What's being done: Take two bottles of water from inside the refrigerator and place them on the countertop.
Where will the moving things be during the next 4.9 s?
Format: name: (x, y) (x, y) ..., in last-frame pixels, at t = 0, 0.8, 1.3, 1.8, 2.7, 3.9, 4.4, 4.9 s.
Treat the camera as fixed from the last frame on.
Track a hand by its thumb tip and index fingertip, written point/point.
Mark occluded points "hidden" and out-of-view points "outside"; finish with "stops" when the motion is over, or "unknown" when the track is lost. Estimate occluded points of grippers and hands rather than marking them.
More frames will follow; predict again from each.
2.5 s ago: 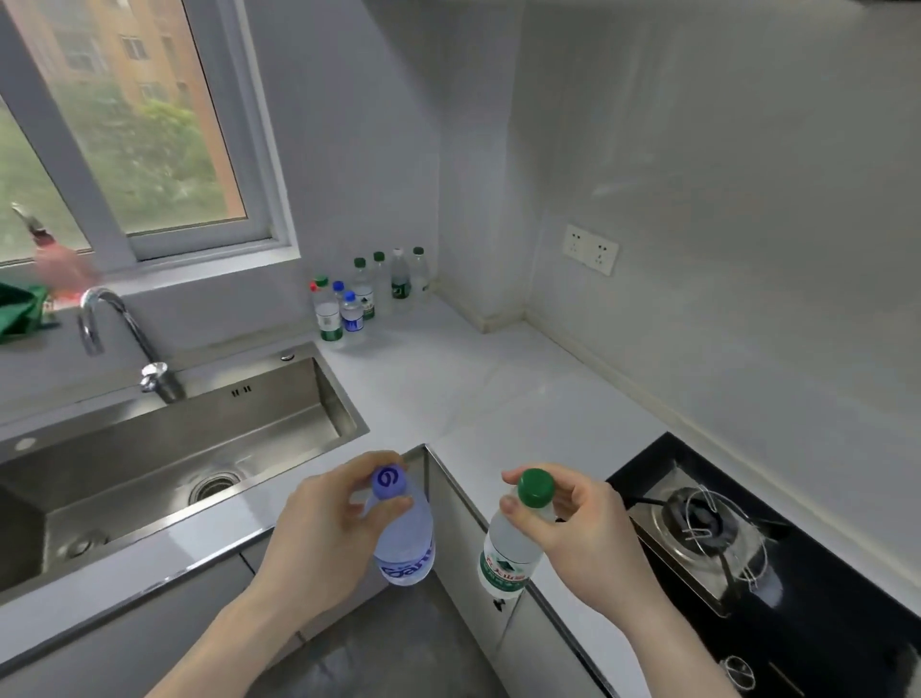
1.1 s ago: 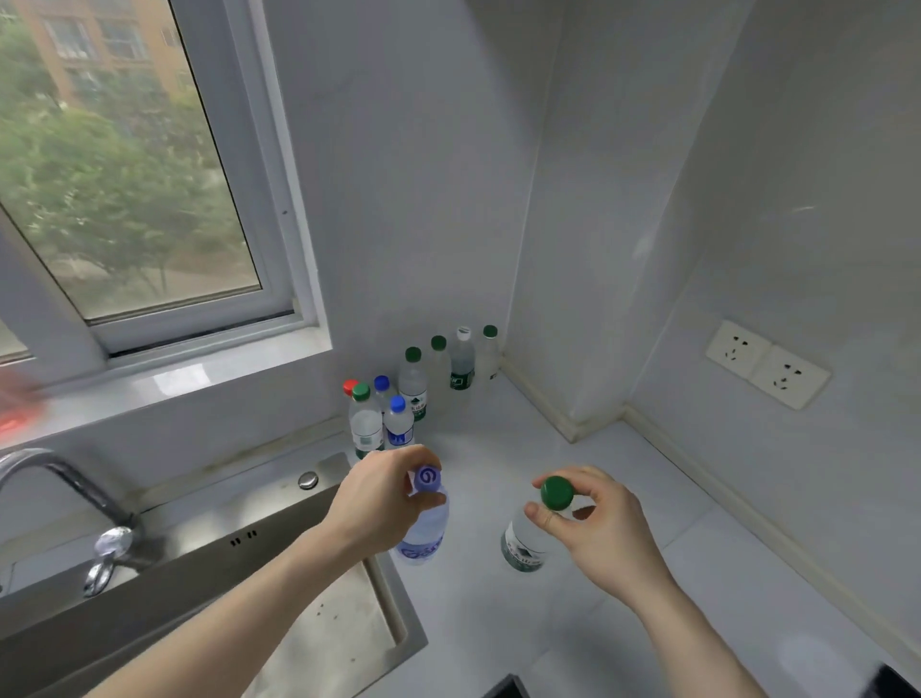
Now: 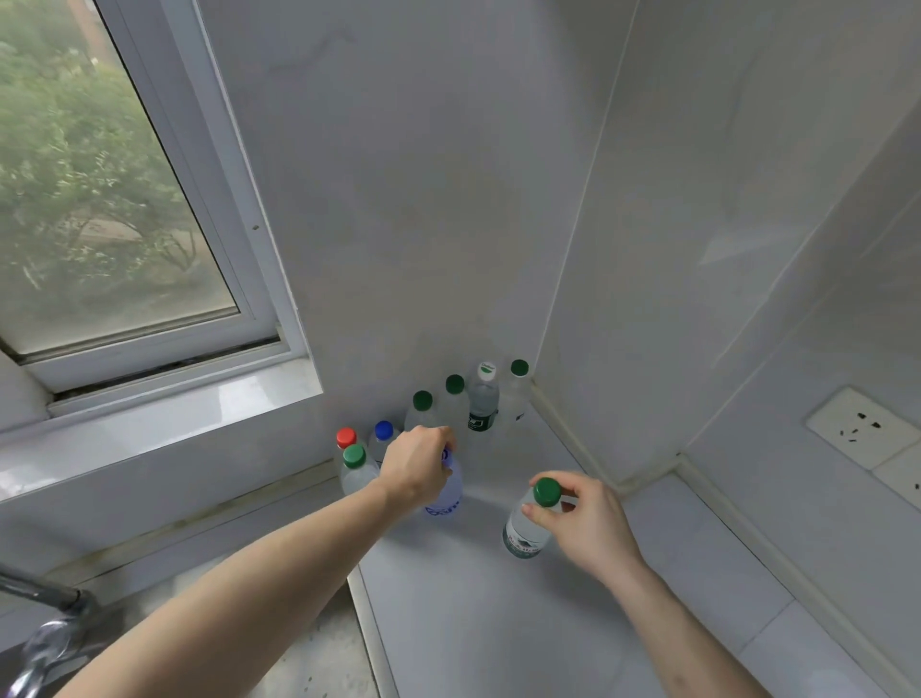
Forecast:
green-capped water bottle: (531, 521) (483, 452) (474, 445) (472, 449) (472, 449) hidden hidden hidden
left hand: (439, 464)/(442, 452) (441, 450)/(439, 445) (424, 461)/(445, 446) (368, 536)/(387, 498) outside unknown
right hand: (524, 508)/(530, 491) (475, 436)/(483, 419) (474, 432)/(483, 402) (484, 515)/(482, 462) outside unknown

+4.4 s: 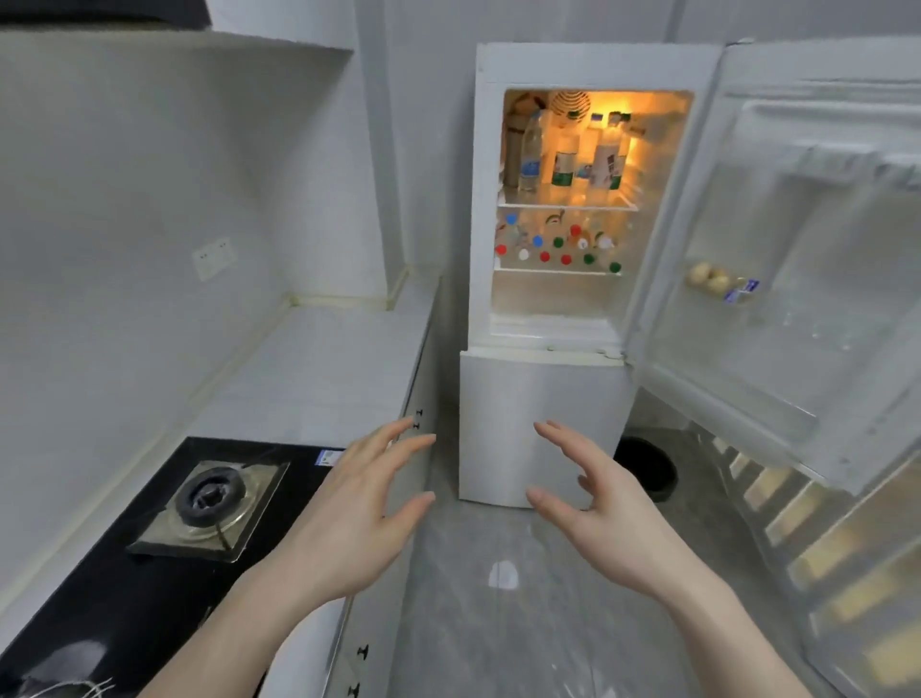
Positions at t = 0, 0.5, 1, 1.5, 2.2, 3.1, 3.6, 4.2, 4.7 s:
blue-capped bottle with pale blue label: (531, 155) (531, 155) (531, 155) (531, 155) (531, 155) (535, 154) (532, 163) (542, 164) (549, 178)
left hand: (430, 488)/(438, 428) (567, 361)/(570, 321) (636, 301)/(640, 269) (607, 247)/(613, 221) (555, 198)/(559, 179) (562, 149)/(533, 145) (551, 159)/(537, 150) (558, 165)/(548, 151) (561, 176)/(559, 155)
right hand: (533, 488)/(539, 417) (645, 370)/(651, 318) (707, 307)/(714, 264) (669, 258)/(678, 222) (598, 193)/(610, 163) (595, 161)/(614, 153) (593, 167)/(610, 159) (587, 170)/(608, 158) (582, 176)/(602, 155)

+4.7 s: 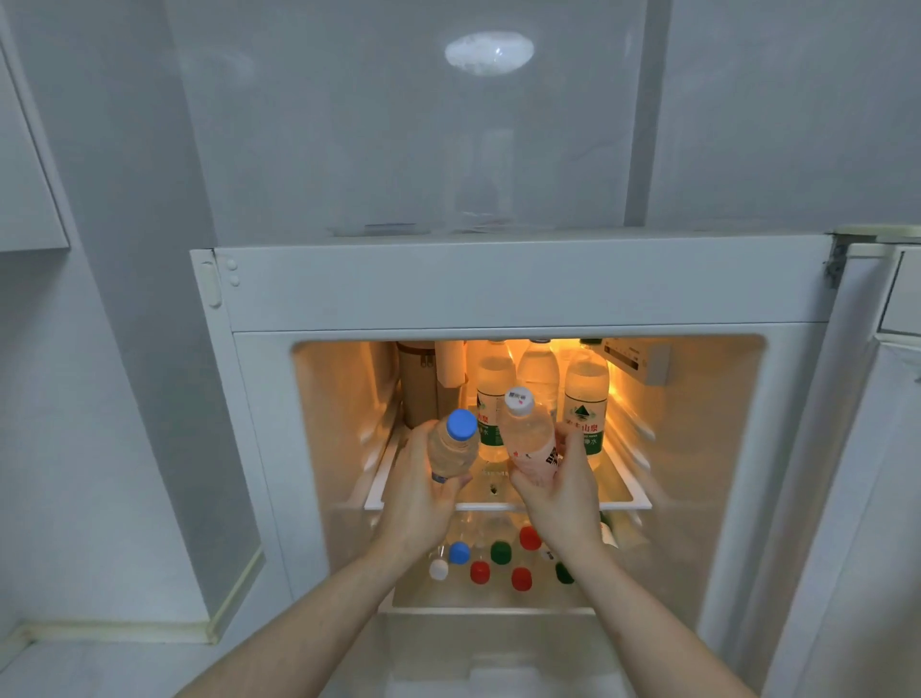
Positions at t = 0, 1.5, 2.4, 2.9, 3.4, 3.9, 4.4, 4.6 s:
white-capped bottle with red and white label: (530, 438) outside hidden hidden hidden hidden hidden hidden
right hand: (509, 469)/(545, 429) outside unknown

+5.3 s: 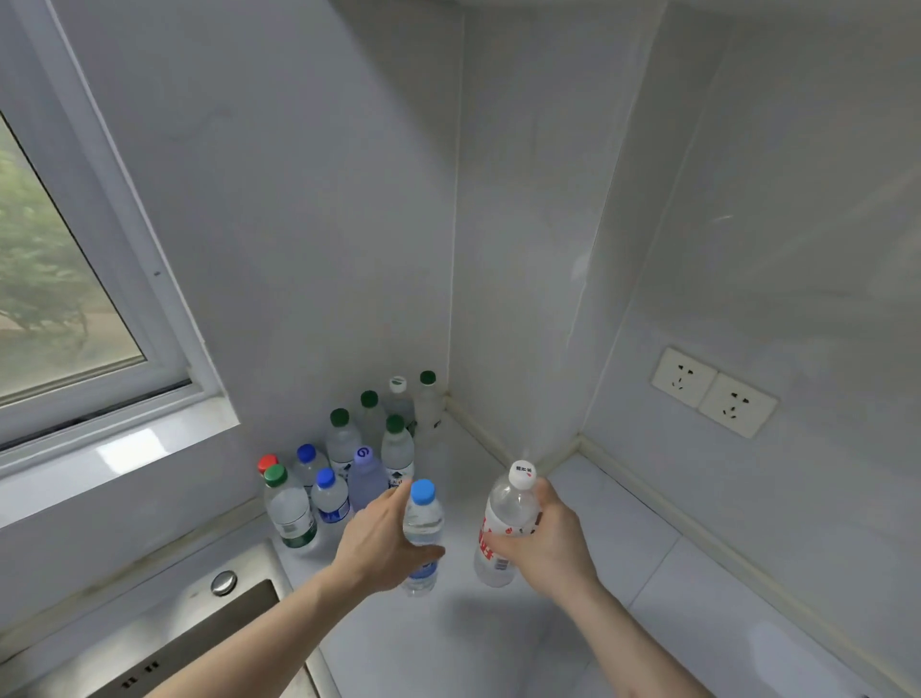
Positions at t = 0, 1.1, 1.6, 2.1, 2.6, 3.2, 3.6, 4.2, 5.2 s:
blue-capped bottle with pale blue label: (422, 538) (447, 479) (431, 439) (428, 437) (430, 433) (430, 430) (423, 431) (423, 431) hidden
white-capped bottle with red and white label: (507, 525) (491, 525) (490, 497) (477, 453) (458, 415) (450, 409) (445, 413) (445, 413) hidden
left hand: (448, 553)/(428, 506) (449, 493)/(445, 466) (426, 429)/(425, 410) (427, 411)/(426, 410) (424, 408)/(424, 415) (421, 408)/(423, 416) (410, 420)/(420, 412) (496, 526)/(508, 492) unknown
right hand: (488, 539)/(509, 486) (482, 532)/(491, 503) (484, 507)/(488, 478) (470, 452)/(477, 436) (459, 416)/(458, 405) (447, 412)/(447, 395) (475, 442)/(476, 403) (564, 547)/(567, 494) unknown

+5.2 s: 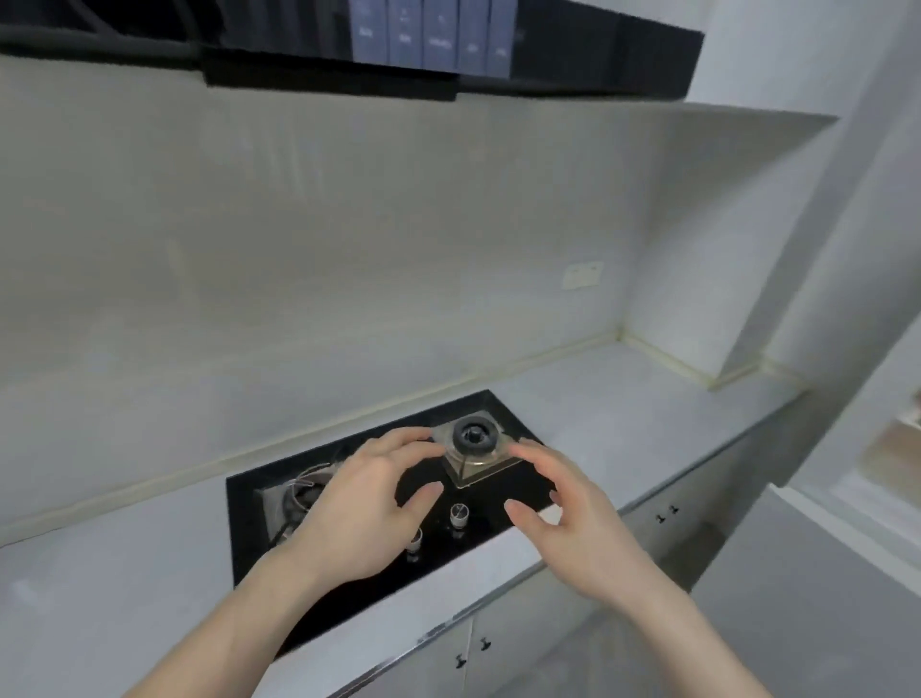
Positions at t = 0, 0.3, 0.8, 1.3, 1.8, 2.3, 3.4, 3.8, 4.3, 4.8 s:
left hand: (437, 480)/(448, 443) (619, 460)/(630, 427) (862, 419)/(887, 397) outside outside outside outside outside outside outside
right hand: (510, 501)/(505, 442) (693, 494)/(697, 433) outside outside outside outside outside outside outside outside

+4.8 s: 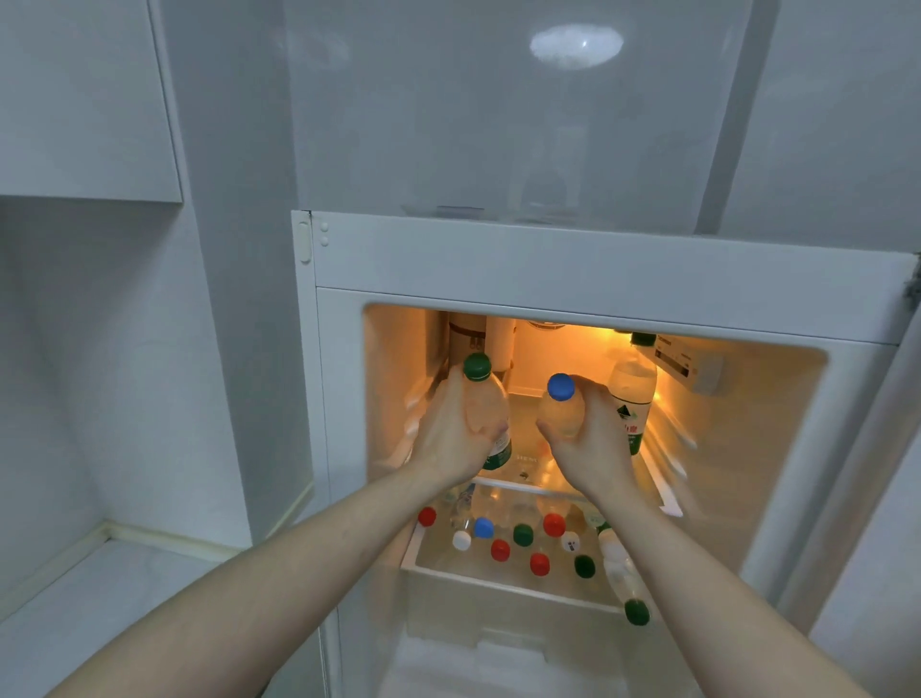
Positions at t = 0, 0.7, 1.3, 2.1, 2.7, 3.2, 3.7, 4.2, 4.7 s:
green-capped water bottle: (486, 413) outside hidden hidden hidden hidden hidden hidden hidden
blue-capped bottle with dark blue label: (561, 420) (394, 622) hidden hidden hidden hidden hidden hidden hidden
left hand: (502, 424)/(478, 377) outside/(202, 650) unknown
right hand: (540, 419)/(567, 379) (367, 629)/(377, 569) unknown

